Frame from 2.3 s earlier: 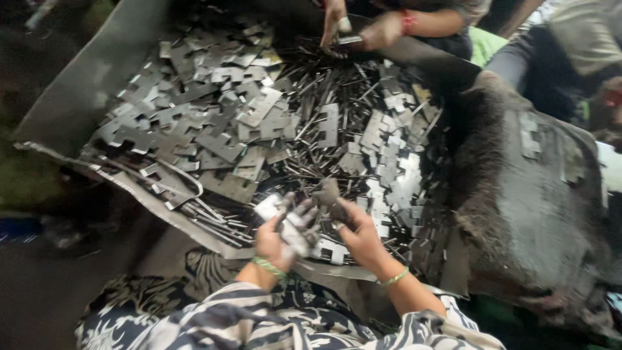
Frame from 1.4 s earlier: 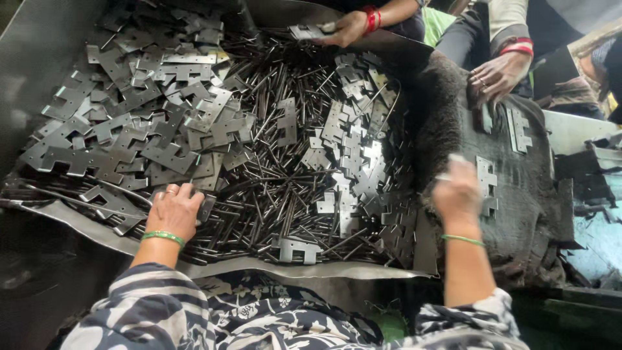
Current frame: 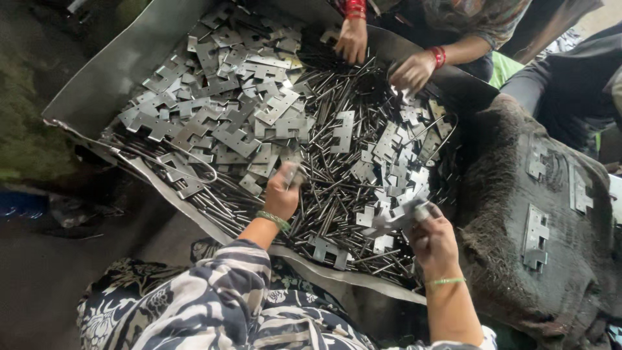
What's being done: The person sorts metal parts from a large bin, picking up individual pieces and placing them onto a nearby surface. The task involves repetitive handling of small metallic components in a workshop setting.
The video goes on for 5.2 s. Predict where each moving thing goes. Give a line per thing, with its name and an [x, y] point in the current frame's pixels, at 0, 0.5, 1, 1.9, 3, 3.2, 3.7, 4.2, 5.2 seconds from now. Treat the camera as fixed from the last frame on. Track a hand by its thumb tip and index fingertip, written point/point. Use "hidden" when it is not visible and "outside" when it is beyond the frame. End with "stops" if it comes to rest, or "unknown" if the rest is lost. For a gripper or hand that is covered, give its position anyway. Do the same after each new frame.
notched metal hinge plate: [293, 173] [304, 211] [532, 203] [522, 224] hidden hidden hidden hidden hidden
notched metal hinge plate: [397, 220] [319, 225] [532, 203] [527, 235] hidden hidden hidden hidden hidden
notched metal hinge plate: hidden hidden hidden [255, 176] [246, 195] [289, 222] [437, 188] [536, 230] [536, 230]
notched metal hinge plate: hidden hidden hidden hidden [400, 209] [344, 211] [437, 192] [539, 236] [539, 236]
notched metal hinge plate: hidden hidden hidden hidden hidden hidden hidden [276, 150] [333, 201]
left hand: [299, 176]/[298, 168] [312, 204]/[328, 206] [253, 186]/[254, 184] [275, 174]/[272, 164] [252, 181]/[260, 183] [290, 209]/[297, 197] [297, 177]/[266, 148] [289, 176]/[272, 161] [326, 203]/[330, 192]
right hand: [421, 206]/[420, 199] [331, 240]/[328, 202] [522, 215]/[535, 196] [330, 250]/[307, 227] [404, 227]/[408, 205] [353, 235]/[352, 207] [444, 210]/[445, 192] [486, 216]/[499, 200] [428, 211]/[431, 208]

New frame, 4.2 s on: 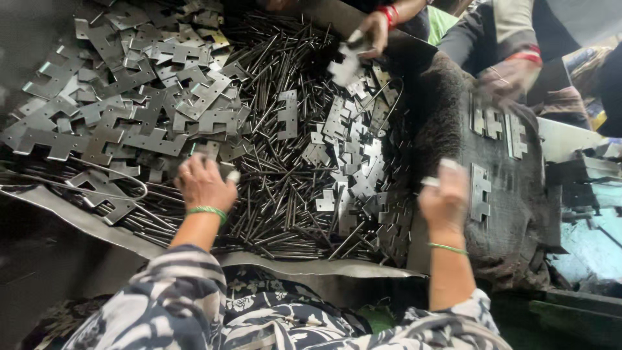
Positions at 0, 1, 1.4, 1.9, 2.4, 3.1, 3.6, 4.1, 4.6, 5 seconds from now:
notched metal hinge plate: [206, 156] [279, 204] [246, 230] [306, 208] [525, 196] [504, 211] stops
notched metal hinge plate: hidden [359, 210] [322, 210] [310, 213] [524, 196] [506, 215] stops
notched metal hinge plate: hidden hidden hidden hidden hidden [205, 179] [139, 215] [232, 217] [204, 209] [174, 227]
notched metal hinge plate: hidden hidden hidden hidden hidden hidden hidden hidden [356, 211] [338, 222]
left hand: [233, 176]/[211, 163] [277, 199]/[279, 187] [258, 216]/[260, 198] [267, 196]/[250, 175] [203, 176]/[208, 160] [201, 187]/[203, 178] [150, 174]/[138, 160] [243, 203]/[239, 201] [213, 204]/[206, 196] [175, 203]/[180, 199]
right hand: [435, 182]/[445, 165] [381, 189]/[383, 185] [323, 198]/[323, 179] [327, 211]/[321, 184] [503, 196]/[517, 181] [337, 230]/[349, 193] [347, 231]/[345, 194] [341, 216]/[349, 190] [357, 209]/[354, 192] [351, 224]/[343, 197]

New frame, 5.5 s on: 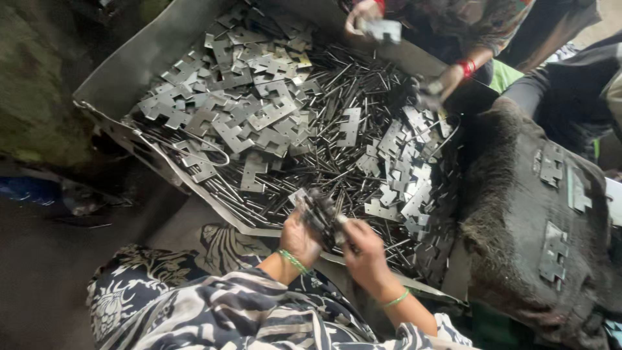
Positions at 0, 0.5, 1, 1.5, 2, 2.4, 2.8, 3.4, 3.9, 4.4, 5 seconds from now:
notched metal hinge plate: [311, 210] [457, 190] [518, 229] [518, 229] [518, 229] [518, 229] [518, 229] [518, 229] [518, 229] [518, 229] hidden
notched metal hinge plate: [327, 220] [457, 194] [521, 234] [521, 234] [521, 234] [521, 234] [521, 234] [521, 234] [521, 234] [521, 234] hidden
notched metal hinge plate: hidden [251, 168] [282, 191] [280, 169] [286, 204] [276, 184] [293, 207] [419, 202] [573, 250] [555, 254] [555, 254]
notched metal hinge plate: hidden hidden [417, 204] [386, 199] [404, 208] [395, 195] [306, 215] [419, 205] [573, 250] [557, 259] [557, 259]
notched metal hinge plate: hidden hidden hidden hidden hidden hidden hidden hidden [258, 179] [278, 177] [287, 210]
left hand: [299, 197]/[313, 190] [260, 178]/[239, 169] [275, 202]/[269, 190] [287, 187]/[297, 168] [269, 215]/[273, 207] [292, 194]/[297, 192] [304, 206]/[319, 203] [218, 191]/[210, 186] [238, 187]/[238, 180] [232, 162]/[245, 161] [270, 214]/[271, 210]
right hand: [345, 241]/[343, 217] [461, 207]/[468, 191] [412, 219]/[415, 205] [388, 222]/[378, 206] [427, 217]/[416, 212] [394, 210]/[399, 191] [309, 243]/[305, 209] [424, 220]/[419, 199] [558, 260]/[588, 245] [405, 247]/[436, 213] [440, 234]/[458, 230]

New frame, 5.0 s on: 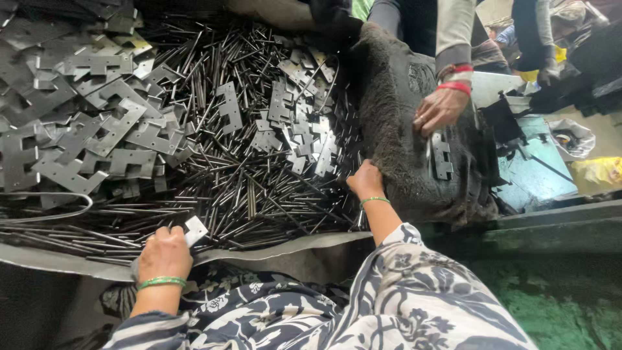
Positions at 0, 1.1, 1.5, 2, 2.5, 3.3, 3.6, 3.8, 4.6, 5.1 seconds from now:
notched metal hinge plate: [187, 236] [113, 238] [121, 255] [152, 245] [290, 146] [403, 149] [403, 149] [403, 149] [403, 149] hidden
notched metal hinge plate: hidden [239, 206] [221, 205] [223, 188] [293, 151] [406, 152] [406, 152] [406, 152] [406, 152] hidden
notched metal hinge plate: hidden hidden hidden hidden hidden [162, 205] [176, 234] [185, 239] outside [183, 229]
notched metal hinge plate: hidden hidden hidden hidden hidden [255, 220] [269, 211] [288, 174] [237, 174] [215, 182]
left hand: [177, 242]/[177, 237] [154, 225]/[147, 220] [130, 229]/[128, 220] [167, 222]/[166, 200] [204, 186]/[184, 169] [180, 191]/[174, 184] [180, 223]/[176, 202] [188, 225]/[180, 216] [105, 251]/[89, 212] [204, 202]/[217, 197]
right hand: [356, 176]/[368, 165] [302, 188]/[299, 164] [231, 220]/[240, 189] [248, 200]/[237, 182] [312, 168]/[305, 151] [274, 229]/[239, 213] [280, 213]/[269, 200] [295, 174]/[290, 167] [258, 179]/[235, 163] [243, 189]/[228, 173]

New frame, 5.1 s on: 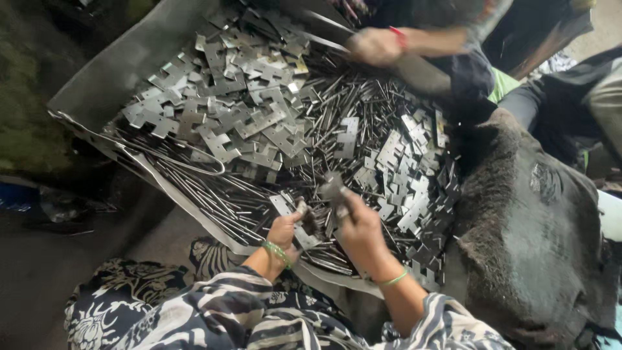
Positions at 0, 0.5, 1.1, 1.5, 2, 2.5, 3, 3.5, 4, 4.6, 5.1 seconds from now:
notched metal hinge plate: [294, 219] [336, 205] [524, 246] [524, 246] hidden hidden hidden hidden hidden hidden hidden
notched metal hinge plate: [332, 194] [340, 208] [525, 252] [525, 252] hidden hidden hidden hidden hidden hidden hidden
notched metal hinge plate: hidden hidden [255, 151] [324, 200] [292, 179] [296, 201] [354, 207] [516, 224] [516, 246] stops
notched metal hinge plate: hidden hidden hidden [351, 232] [395, 237] [406, 229] [366, 216] [516, 225] [518, 251] stops
notched metal hinge plate: hidden hidden hidden hidden hidden hidden hidden hidden [287, 191] [276, 215] [280, 225]
notched metal hinge plate: hidden hidden hidden hidden hidden hidden hidden hidden [355, 240] [333, 214] [360, 228]
left hand: [300, 207]/[311, 207] [333, 221]/[330, 204] [264, 164]/[261, 156] [307, 201]/[317, 200] [279, 192]/[291, 170] [300, 185]/[301, 182] [349, 211]/[344, 204] [296, 187]/[280, 155] [282, 220]/[295, 210] [264, 219]/[256, 198] [293, 234]/[297, 204]
right hand: [342, 211]/[336, 193] [343, 233]/[350, 204] [484, 236]/[495, 220] [349, 259]/[348, 227] [392, 246]/[389, 234] [407, 232]/[404, 216] [369, 239]/[369, 209] [505, 246]/[524, 227] [369, 253]/[375, 234] [336, 218]/[318, 209] [354, 232]/[354, 224]

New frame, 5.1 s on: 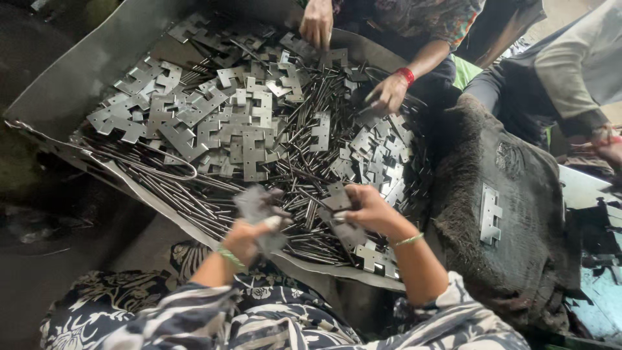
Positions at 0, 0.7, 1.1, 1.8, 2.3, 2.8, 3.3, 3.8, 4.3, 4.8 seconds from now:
notched metal hinge plate: [260, 216] [296, 209] [407, 183] [495, 206] stops
notched metal hinge plate: [342, 211] [306, 221] [408, 189] [498, 211] stops
notched metal hinge plate: [254, 156] [254, 156] [251, 144] [253, 170] [288, 191] [269, 179] [285, 215] [462, 195] [512, 230] [512, 230]
notched metal hinge plate: hidden hidden hidden [345, 222] [338, 215] [415, 209] [314, 217] [462, 200] [515, 234] [515, 234]
left hand: [276, 224]/[278, 194] [295, 201]/[313, 209] [260, 167]/[237, 146] [256, 187]/[258, 173] [278, 197]/[285, 185] [262, 193]/[264, 185] [283, 208]/[295, 196] [253, 184]/[244, 166] [262, 185]/[265, 183] [242, 188]/[240, 156]
right hand: [337, 216]/[336, 208] [325, 257]/[306, 222] [414, 207]/[416, 188] [430, 204]/[439, 191] [339, 219]/[341, 207] [422, 198]/[416, 188] [316, 235]/[316, 202] [459, 211]/[462, 195] [450, 219]/[457, 205] [397, 246]/[395, 239]

